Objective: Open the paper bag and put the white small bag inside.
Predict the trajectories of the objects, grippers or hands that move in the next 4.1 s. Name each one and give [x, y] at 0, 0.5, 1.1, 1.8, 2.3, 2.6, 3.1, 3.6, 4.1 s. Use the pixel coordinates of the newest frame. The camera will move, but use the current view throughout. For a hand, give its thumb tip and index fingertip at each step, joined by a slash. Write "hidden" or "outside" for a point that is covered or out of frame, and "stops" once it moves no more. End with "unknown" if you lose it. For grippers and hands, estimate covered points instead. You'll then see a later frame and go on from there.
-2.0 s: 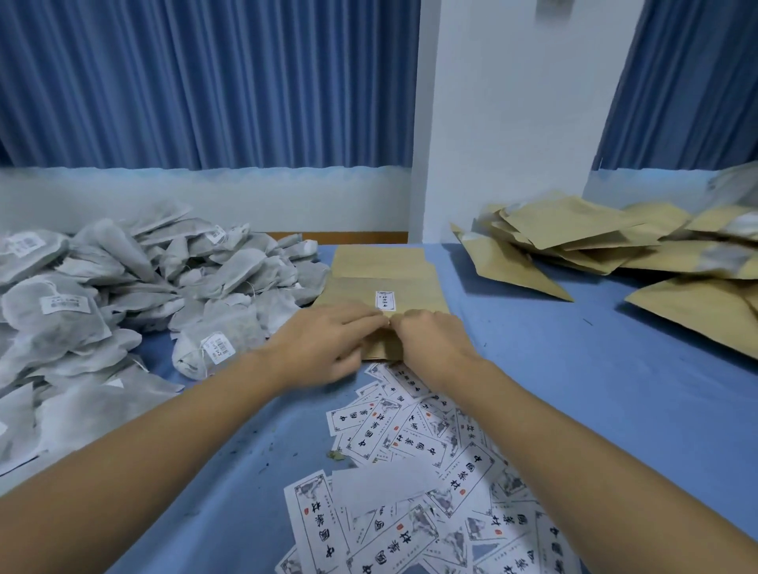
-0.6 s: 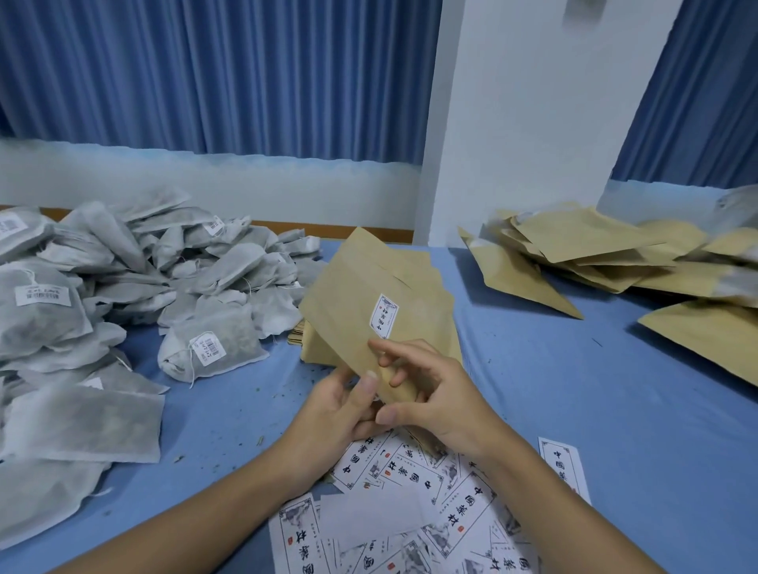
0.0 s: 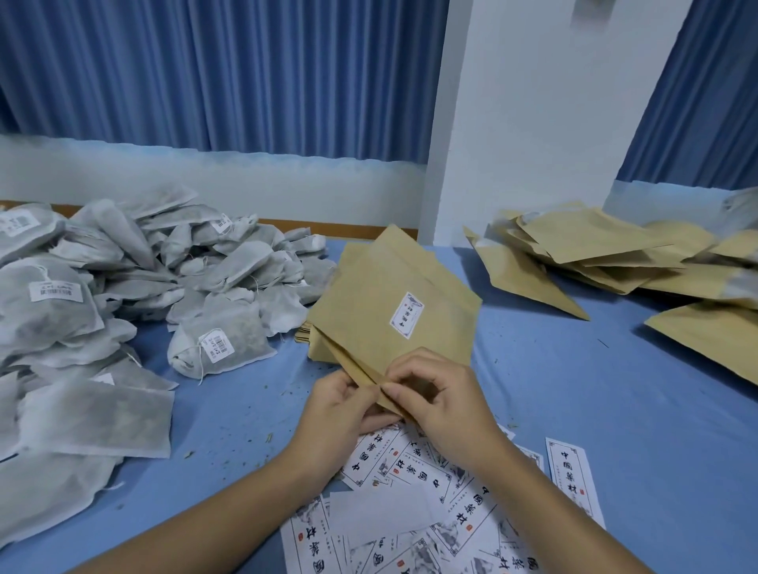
brown paper bag with white label: [397, 317] [395, 317] [382, 334] [406, 307] [384, 322] [381, 318] [378, 320] stops
left hand: [380, 385]/[395, 385] [365, 377]/[366, 411] [385, 382]/[388, 383] [393, 391]/[402, 384] [409, 347]/[401, 335] [425, 332]/[424, 314] [396, 418]/[421, 403] [410, 427]/[422, 428] [410, 442]/[417, 448]
right hand: [387, 385]/[389, 389] [416, 367]/[417, 370] [413, 398]/[406, 404] [426, 376]/[405, 369] [448, 358]/[432, 321] [449, 340]/[437, 293] [427, 350]/[414, 319] [428, 348]/[415, 320] [430, 350]/[415, 326]

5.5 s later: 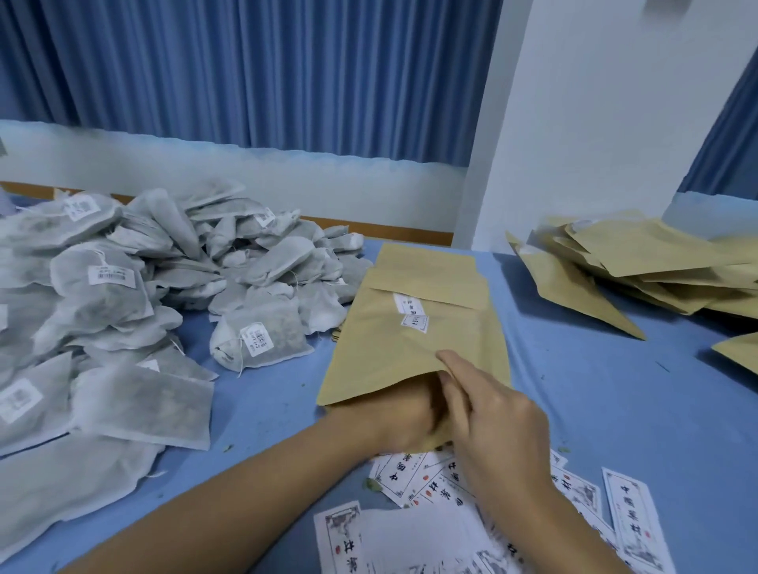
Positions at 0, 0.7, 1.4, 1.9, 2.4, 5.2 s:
brown paper bag with white label: [409, 349] [411, 320] [399, 317] stops
printed white card: [409, 305] [401, 290] [394, 282] hidden hidden hidden
small white sachet: [259, 335] [301, 341] [393, 388] hidden hidden hidden
left hand: [439, 391]/[432, 394] [316, 350]/[309, 315] [394, 403]/[410, 377] unknown
right hand: [449, 379]/[439, 365] [435, 348]/[433, 352] [432, 356]/[425, 350] unknown

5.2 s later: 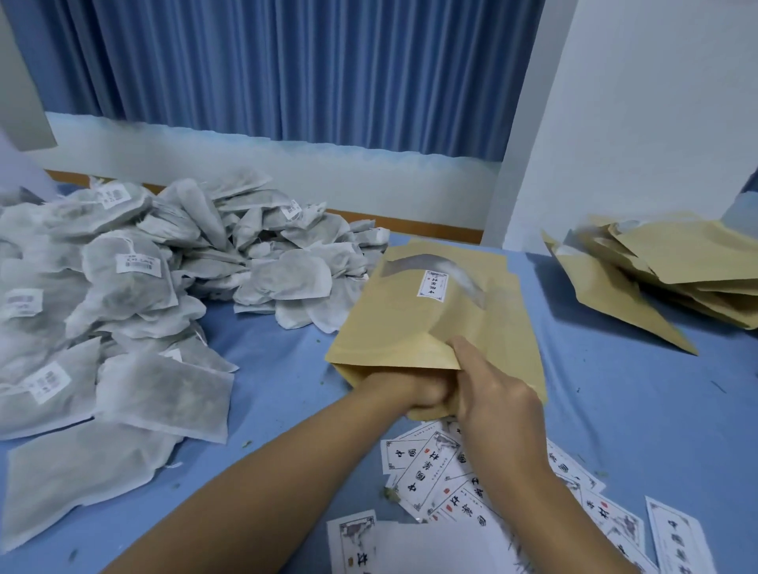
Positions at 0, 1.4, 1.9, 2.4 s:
brown paper bag with white label: [426, 322] [435, 298] [430, 295] [425, 325]
small white sachet: [285, 278] [418, 386] hidden hidden
left hand: [449, 376]/[449, 374] [415, 372]/[427, 346] [459, 345]/[465, 346] [456, 389]/[468, 392]
right hand: [474, 389]/[449, 345] [473, 389]/[462, 358] [482, 376]/[466, 316] [486, 381]/[457, 322]

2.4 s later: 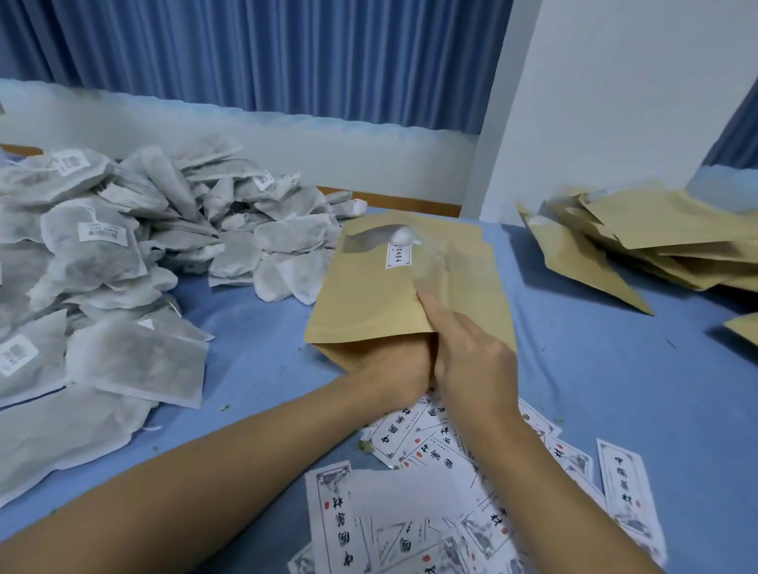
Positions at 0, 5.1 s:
brown paper bag with white label: [397, 290] [386, 279]
left hand: [428, 351]/[439, 354] [413, 326]/[415, 314]
right hand: [455, 341]/[427, 285] [457, 373]/[427, 302]

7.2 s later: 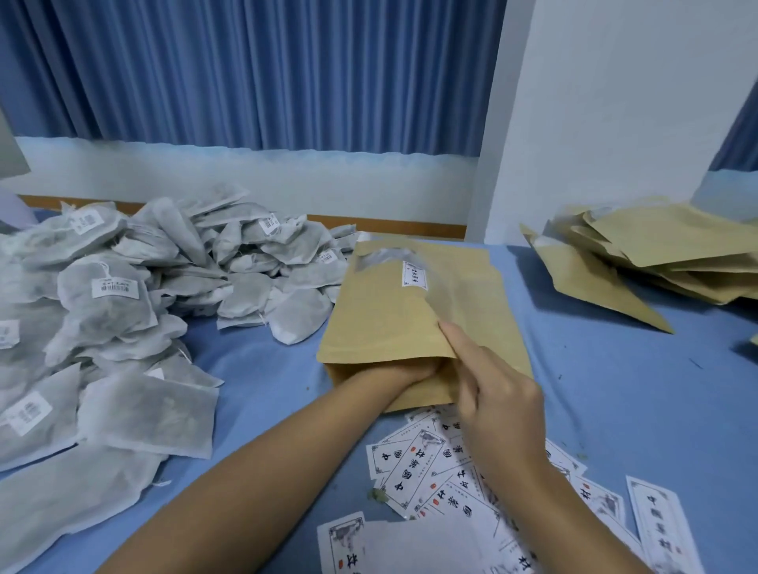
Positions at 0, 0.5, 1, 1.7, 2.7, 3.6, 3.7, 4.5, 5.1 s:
brown paper bag with white label: [403, 314] [411, 311] [382, 334] [405, 356] [415, 343] [458, 355] [461, 357] [498, 364] [489, 359]
left hand: [435, 325]/[452, 317] [361, 345]/[308, 299] [352, 347]/[382, 350] [404, 363]/[418, 366] [447, 370]/[447, 386] [445, 379]/[438, 371] [452, 384]/[446, 380] [431, 362]/[437, 408] [438, 391]/[440, 383]
right hand: [469, 368]/[450, 322] [499, 344]/[472, 291] [460, 373]/[456, 315] [479, 391]/[469, 385] [494, 374]/[490, 382] [481, 384]/[481, 389] [461, 390]/[459, 393] [476, 381]/[463, 388] [534, 393]/[523, 374]

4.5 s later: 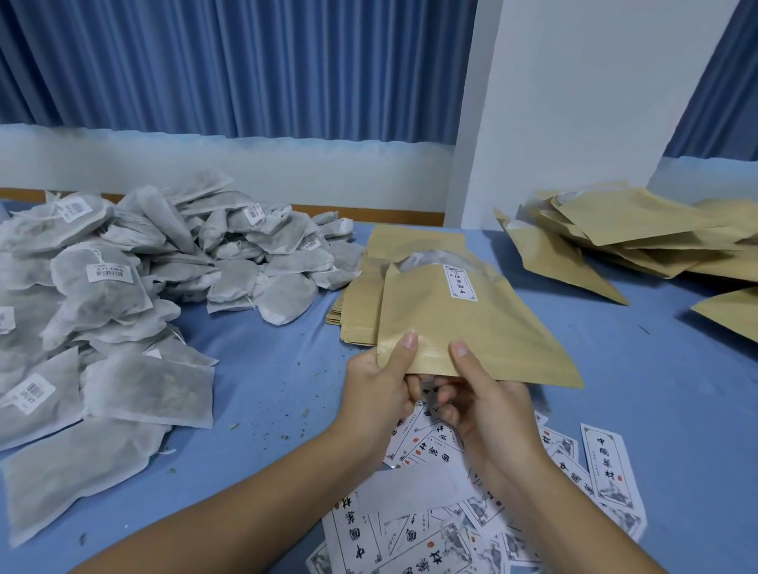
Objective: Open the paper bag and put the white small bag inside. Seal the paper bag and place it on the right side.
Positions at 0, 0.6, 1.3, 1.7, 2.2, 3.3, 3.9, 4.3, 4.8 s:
brown paper bag with white label: [464, 320] [460, 320] [647, 180] [682, 200] stops
plain brown paper bag: [365, 305] [365, 305] [365, 305] [365, 305] [365, 305] [410, 306] stops
left hand: [412, 332]/[417, 370] [418, 358]/[420, 351] [547, 197]/[546, 198] [453, 299]/[445, 305] [390, 350]/[387, 319] [382, 372]/[375, 355] [371, 370]/[370, 351] [386, 358]/[387, 348] [376, 357]/[380, 368]
right hand: [451, 346]/[440, 353] [503, 357]/[493, 341] [639, 201]/[618, 202] [463, 303]/[447, 302] [406, 362]/[412, 320] [404, 366]/[402, 357] [406, 367]/[405, 354] [415, 357]/[408, 357] [413, 357]/[409, 366]

